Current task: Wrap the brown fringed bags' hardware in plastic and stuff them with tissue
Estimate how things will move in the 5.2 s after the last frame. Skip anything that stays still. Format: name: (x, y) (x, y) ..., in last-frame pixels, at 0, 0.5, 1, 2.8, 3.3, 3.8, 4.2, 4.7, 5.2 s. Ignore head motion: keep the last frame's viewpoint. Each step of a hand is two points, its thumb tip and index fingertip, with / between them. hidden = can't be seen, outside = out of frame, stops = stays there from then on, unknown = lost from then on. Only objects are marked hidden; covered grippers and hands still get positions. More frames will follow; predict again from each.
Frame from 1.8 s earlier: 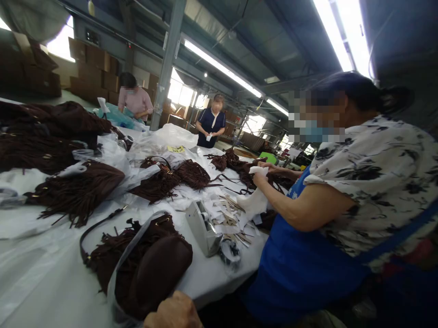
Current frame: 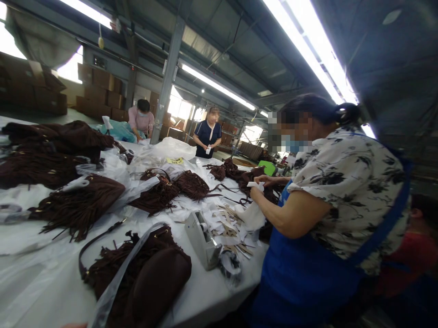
plastic-wrapped bag strap: hidden hidden outside hidden hidden (6, 323) hidden outside (30, 249)

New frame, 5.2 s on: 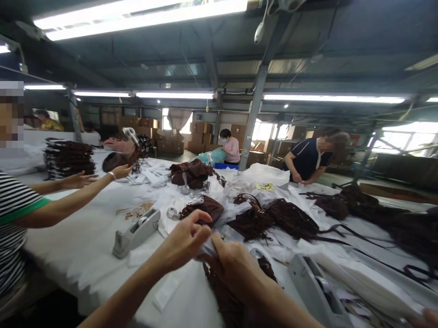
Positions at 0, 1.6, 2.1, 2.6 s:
plastic-wrapped bag strap: (205, 246) hidden hidden (210, 271)

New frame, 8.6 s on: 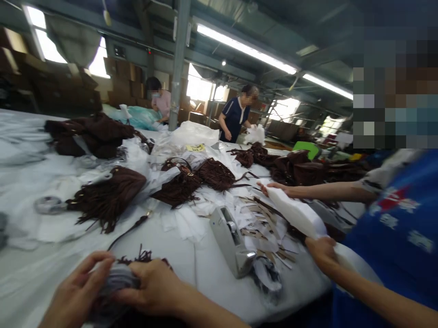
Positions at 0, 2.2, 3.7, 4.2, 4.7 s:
plastic-wrapped bag strap: (115, 284) (120, 305) (127, 299) (121, 303) outside
left hand: (117, 259)/(119, 250) (113, 285)/(126, 287) (123, 291)/(122, 301) unknown
right hand: (112, 308)/(124, 293) (129, 302)/(131, 302) (134, 290)/(138, 294) (126, 307)/(133, 293) (116, 301)/(130, 316)

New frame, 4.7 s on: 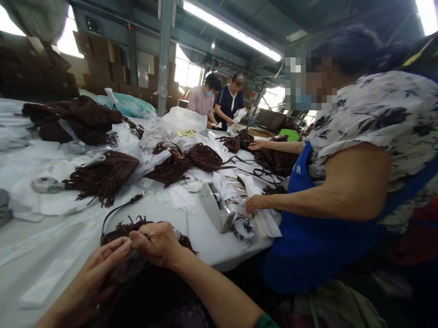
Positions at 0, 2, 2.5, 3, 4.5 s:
plastic-wrapped bag strap: (130, 262) hidden hidden hidden (110, 247)
piece of clear tape: hidden (235, 216) (228, 197) (208, 185) hidden
right hand: (130, 234)/(140, 247) (241, 211)/(239, 215) (230, 186)/(231, 188) (210, 194)/(210, 189) (103, 266)/(112, 266)

